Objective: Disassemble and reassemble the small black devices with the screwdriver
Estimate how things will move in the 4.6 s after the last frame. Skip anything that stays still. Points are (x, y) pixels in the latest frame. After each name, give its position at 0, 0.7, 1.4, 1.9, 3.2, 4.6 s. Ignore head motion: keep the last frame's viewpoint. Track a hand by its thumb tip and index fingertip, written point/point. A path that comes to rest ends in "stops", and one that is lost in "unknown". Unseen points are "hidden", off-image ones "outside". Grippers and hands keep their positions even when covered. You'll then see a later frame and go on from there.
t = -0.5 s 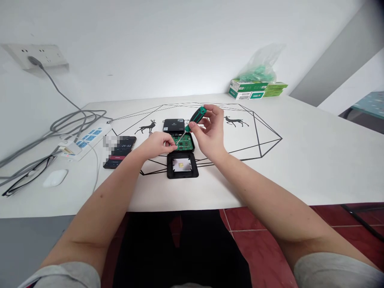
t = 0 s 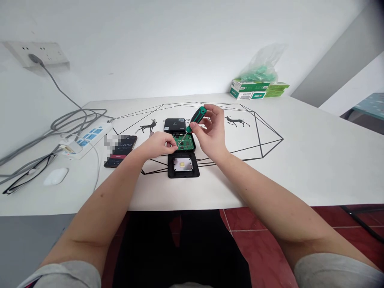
green and black screwdriver: (193, 122) (183, 133) (177, 143) (176, 146) (179, 145) (184, 146)
tiny screw: (177, 147) hidden hidden hidden (174, 171) (175, 171)
left hand: (176, 148)/(174, 150) (177, 165)/(174, 167) (172, 171)/(176, 171) unknown
right hand: (190, 125)/(202, 107) (183, 139)/(184, 116) (176, 150)/(174, 129) (181, 148)/(176, 132) (183, 137)/(182, 130) (180, 143)/(191, 132)

